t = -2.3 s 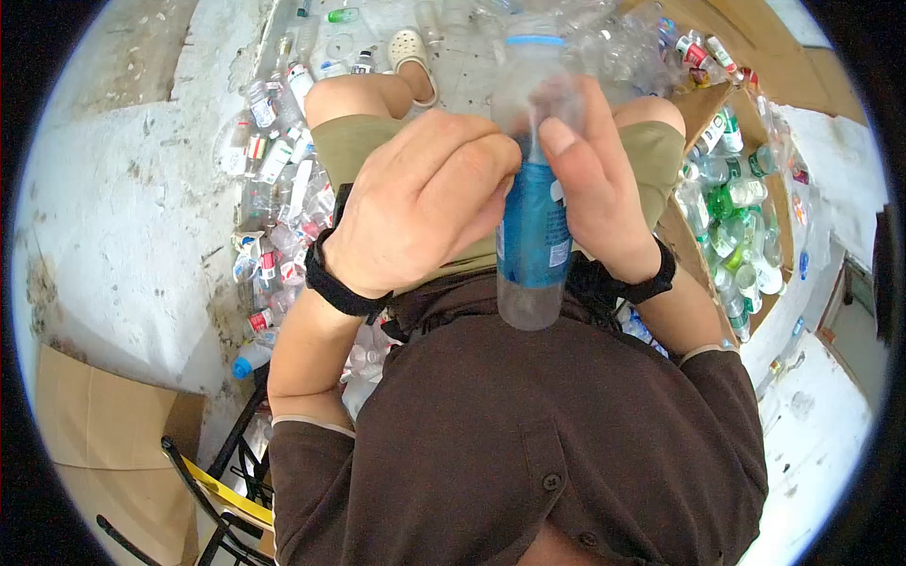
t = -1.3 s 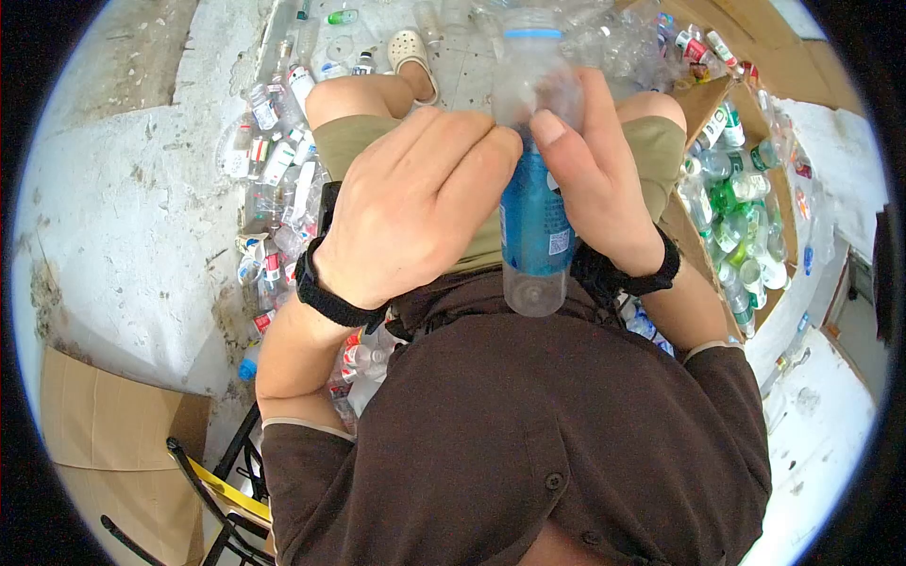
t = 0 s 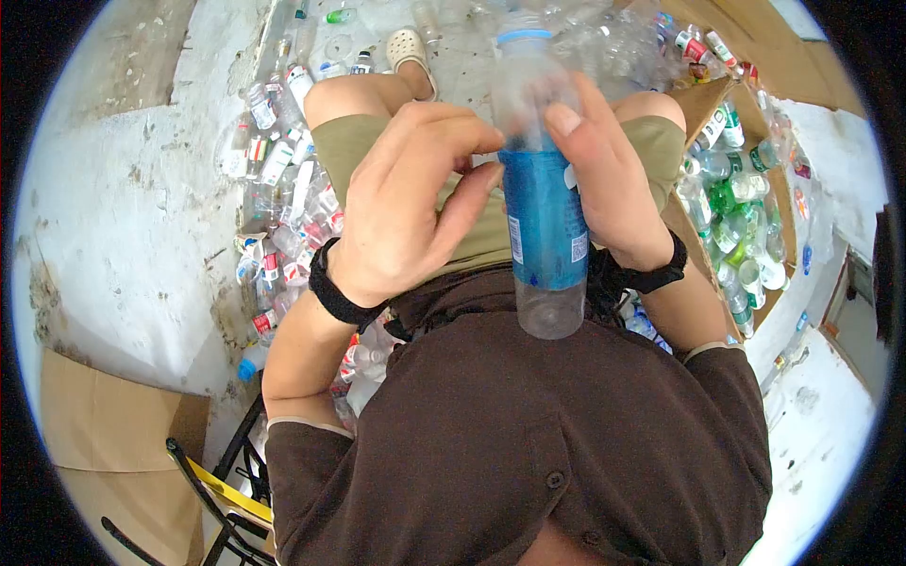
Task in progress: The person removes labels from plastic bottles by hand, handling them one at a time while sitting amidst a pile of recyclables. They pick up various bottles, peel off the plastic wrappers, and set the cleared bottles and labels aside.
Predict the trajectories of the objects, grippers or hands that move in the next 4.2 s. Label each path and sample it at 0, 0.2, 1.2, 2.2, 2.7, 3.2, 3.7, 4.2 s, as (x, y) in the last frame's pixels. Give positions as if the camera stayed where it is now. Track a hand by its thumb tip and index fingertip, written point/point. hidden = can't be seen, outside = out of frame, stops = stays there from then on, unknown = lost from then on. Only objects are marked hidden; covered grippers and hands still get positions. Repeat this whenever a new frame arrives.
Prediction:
clear plastic bottle with blue neck ring: (542, 184) (539, 181) (536, 176) (479, 134) (480, 118) (484, 127) (470, 121) (482, 137)
blue plastic bottle label: (545, 218) (544, 219) (541, 210) (492, 194) (497, 179) (503, 189) (491, 170) (494, 188)
left hand: (476, 167)/(490, 143) (486, 167)/(501, 149) (472, 136)/(453, 102) (503, 107)/(446, 59) (486, 87)/(445, 41) (519, 117)/(457, 59) (461, 88)/(443, 40) (511, 133)/(485, 70)
right hand: (548, 106)/(531, 94) (538, 113)/(535, 95) (546, 116)/(516, 95) (488, 166)/(468, 125) (495, 138)/(476, 110) (491, 128)/(470, 103) (506, 134)/(482, 99) (500, 147)/(473, 113)

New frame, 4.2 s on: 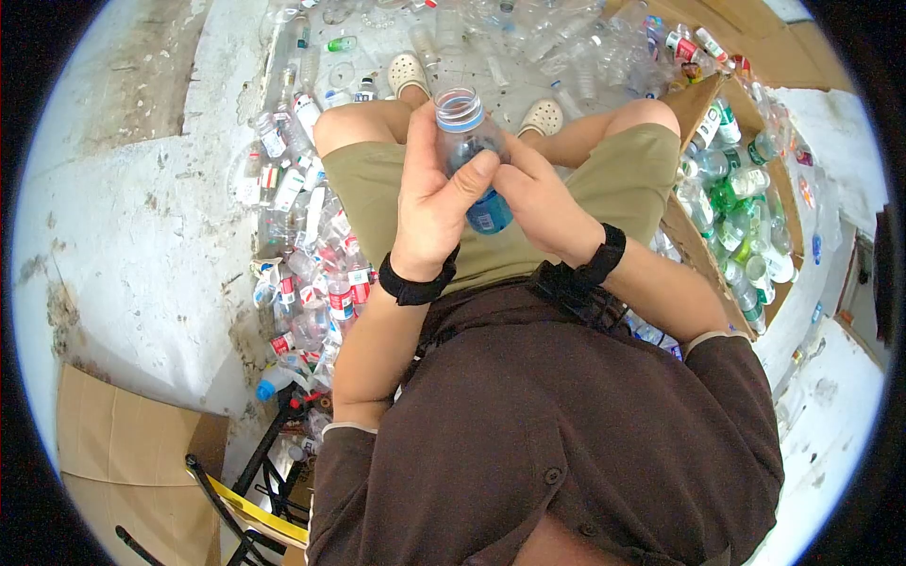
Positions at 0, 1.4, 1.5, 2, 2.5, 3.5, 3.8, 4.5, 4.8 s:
clear plastic bottle with blue neck ring: (474, 161) (446, 173) (450, 172) (458, 135) (463, 143) (464, 122) (465, 129) (441, 120) (455, 134)
blue plastic bottle label: (488, 208) (492, 205) (498, 204) (475, 186) (477, 186) (476, 168) (477, 176) (483, 140) (486, 162)
left hand: (496, 157)/(470, 99) (411, 196)/(429, 104) (410, 202)/(429, 99) (482, 163)/(449, 95) (474, 171)/(455, 108) (449, 143)/(457, 90) (446, 156)/(456, 99) (455, 143)/(433, 83) (465, 160)/(449, 93)
right hand: (493, 169)/(467, 138) (495, 175)/(454, 138) (488, 161)/(451, 136) (490, 155)/(472, 111) (491, 156)/(465, 114) (488, 130)/(461, 112) (491, 146)/(462, 116) (481, 143)/(470, 107) (488, 151)/(462, 128)

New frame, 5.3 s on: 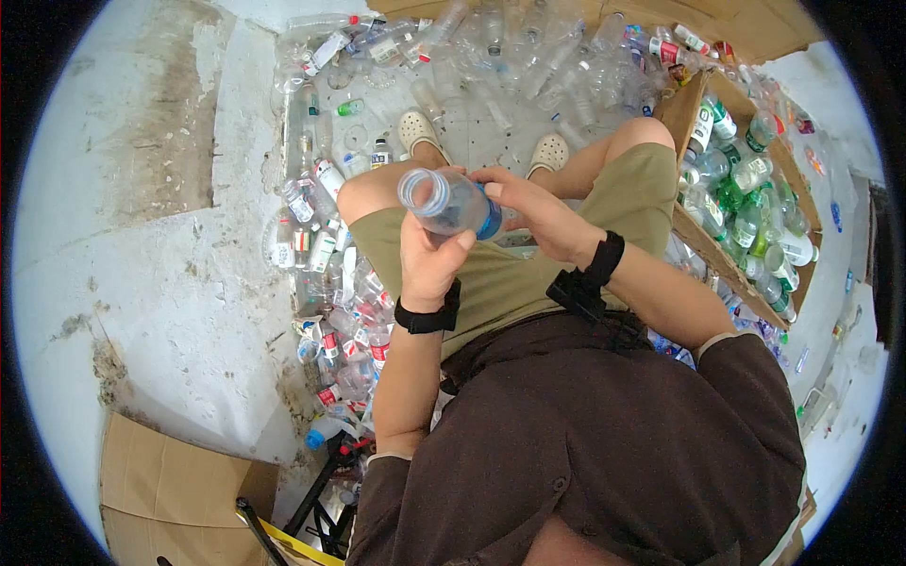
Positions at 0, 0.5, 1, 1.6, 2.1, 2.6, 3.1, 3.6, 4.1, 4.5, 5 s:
clear plastic bottle with blue neck ring: (456, 204) (455, 204) (468, 209) (485, 214) (482, 226) (451, 217) (442, 186) (454, 185) (467, 187) (482, 181) (494, 185)
blue plastic bottle label: (487, 219) (478, 239) (494, 238) (502, 242) (512, 210) (498, 210) (467, 227) (468, 225) (473, 226) (483, 210) (489, 224)
left hand: (471, 234)/(448, 169) (453, 245)/(444, 155) (458, 245)/(467, 158) (466, 240)/(488, 165) (472, 222)/(485, 186) (471, 244)/(460, 177) (475, 235)/(424, 177) (487, 226)/(434, 178) (496, 225)/(443, 179) (507, 219)/(462, 178) (510, 232)/(466, 175)
right hand: (491, 192)/(467, 184) (489, 231)/(463, 222) (497, 193)/(470, 192) (516, 224)/(482, 199) (515, 234)/(494, 190) (505, 229)/(489, 178) (492, 215)/(491, 222) (497, 202)/(494, 216) (503, 203)/(503, 213) (506, 206)/(514, 216) (521, 210)/(520, 216)

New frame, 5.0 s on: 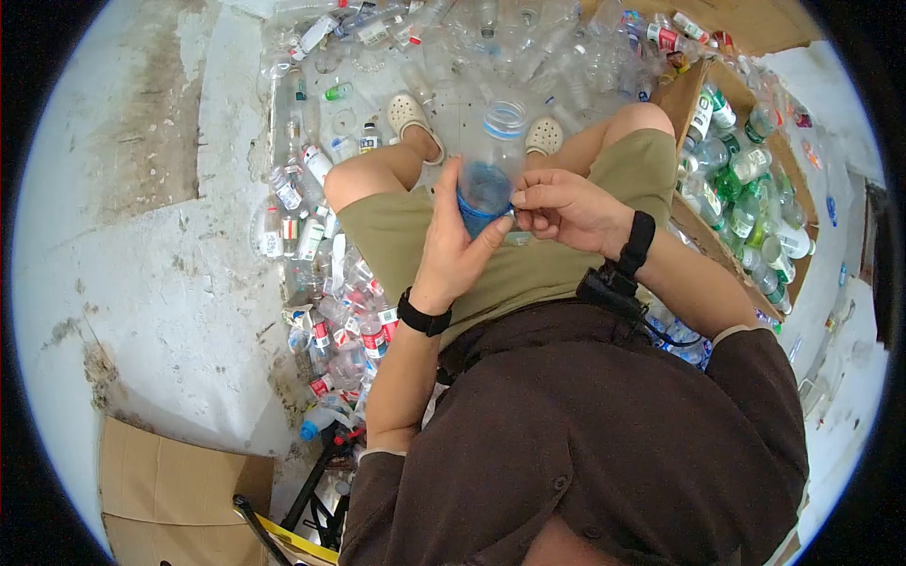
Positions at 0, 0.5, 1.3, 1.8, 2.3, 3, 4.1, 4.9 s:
clear plastic bottle with blue neck ring: (490, 170) (481, 178) (455, 202) (465, 224) (448, 247) (463, 244) (431, 186) (437, 193)
blue plastic bottle label: (484, 211) (482, 216) (488, 196) (492, 223) (497, 222) (500, 263) (469, 212) (470, 221)
left hand: (507, 219)/(459, 160) (479, 204)/(460, 171) (487, 209)/(426, 163) (482, 238)/(453, 189) (477, 262)/(447, 209) (451, 287)/(457, 213) (419, 193)/(427, 153) (429, 237)/(413, 190)
right hand: (518, 197)/(517, 202) (499, 204)/(503, 214) (494, 201)/(503, 203) (504, 227)/(507, 216) (535, 215)/(541, 212) (506, 245)/(468, 217) (487, 242)/(477, 213) (493, 241)/(481, 208)

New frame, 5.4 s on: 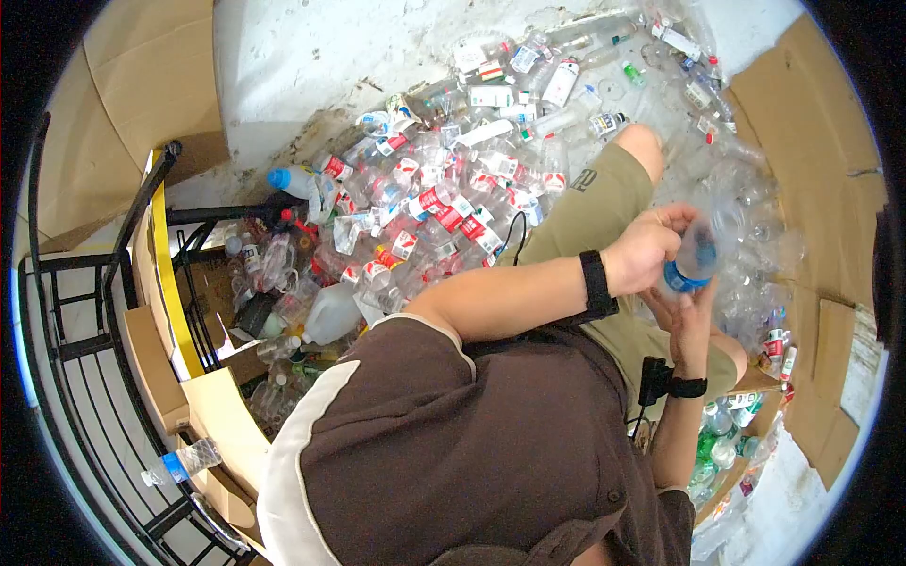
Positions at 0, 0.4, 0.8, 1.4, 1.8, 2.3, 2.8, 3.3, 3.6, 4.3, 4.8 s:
clear plastic bottle with blue neck ring: (704, 248) (730, 285) (720, 275) (705, 273) (704, 266) (686, 300) (691, 287) (707, 299) (713, 305) (714, 278) (712, 301)
blue plastic bottle label: (687, 275) (685, 281) (658, 274) (633, 279) (624, 279) (614, 278) (620, 264) (618, 242) (617, 234) (594, 276) (593, 282)
left hand: (680, 258)/(707, 228) (696, 271)/(717, 260) (701, 262)/(719, 251) (685, 267)/(711, 251) (689, 252)/(708, 235) (697, 284)/(712, 274) (707, 281)/(720, 252) (695, 343)/(728, 284) (699, 338)/(731, 299) (716, 310)/(725, 255) (702, 339)/(733, 281)
right hand: (682, 292)/(695, 263) (697, 295)/(687, 261) (697, 290)/(690, 259) (685, 295)/(683, 260) (713, 298)/(700, 253) (706, 307)/(702, 264) (725, 288)/(732, 273) (741, 307)/(749, 300) (727, 314)/(731, 312) (723, 318)/(728, 315) (714, 318)/(710, 322)

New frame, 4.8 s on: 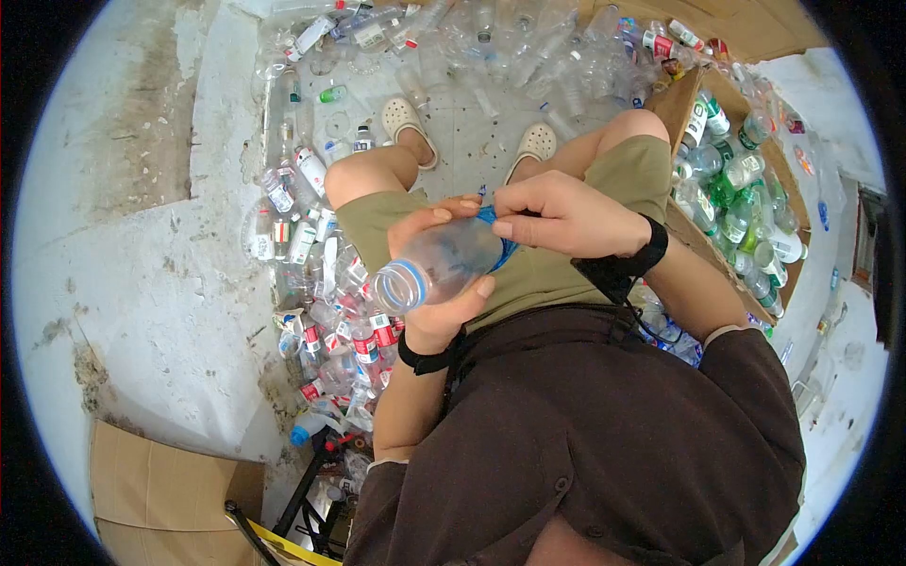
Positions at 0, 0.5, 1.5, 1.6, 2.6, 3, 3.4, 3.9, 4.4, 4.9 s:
clear plastic bottle with blue neck ring: (450, 259) (401, 223) (282, 309) (321, 314) (396, 208) outside (607, 12) hidden hidden hidden
blue plastic bottle label: (497, 236) (466, 228) (511, 114) (449, 165) (411, 338) (411, 338) (411, 338) (411, 338) hidden hidden
plastic bottle with white label: (310, 37) (310, 37) (310, 37) (310, 37) (310, 37) (310, 37) (310, 37) (310, 37) (317, 30) (316, 60)
left hand: (497, 282)/(443, 212) (382, 207)/(389, 188) (229, 309)/(234, 269) (336, 333)/(320, 246) (407, 232)/(378, 174) (367, 157)/(322, 119) (333, 193)/(310, 173) (346, 119)/(338, 110) (329, 39)/(308, 26) (316, 78)/(301, 65)
right hand: (496, 235)/(513, 225) (496, 244)/(514, 242) (562, 132)/(567, 147) (484, 182)/(498, 191) (437, 224)/(430, 183) (609, 14)/(612, 18) (623, 18)/(621, 25) (449, 10)/(440, 15) (413, 45)/(408, 50) (414, 52)/(408, 55)

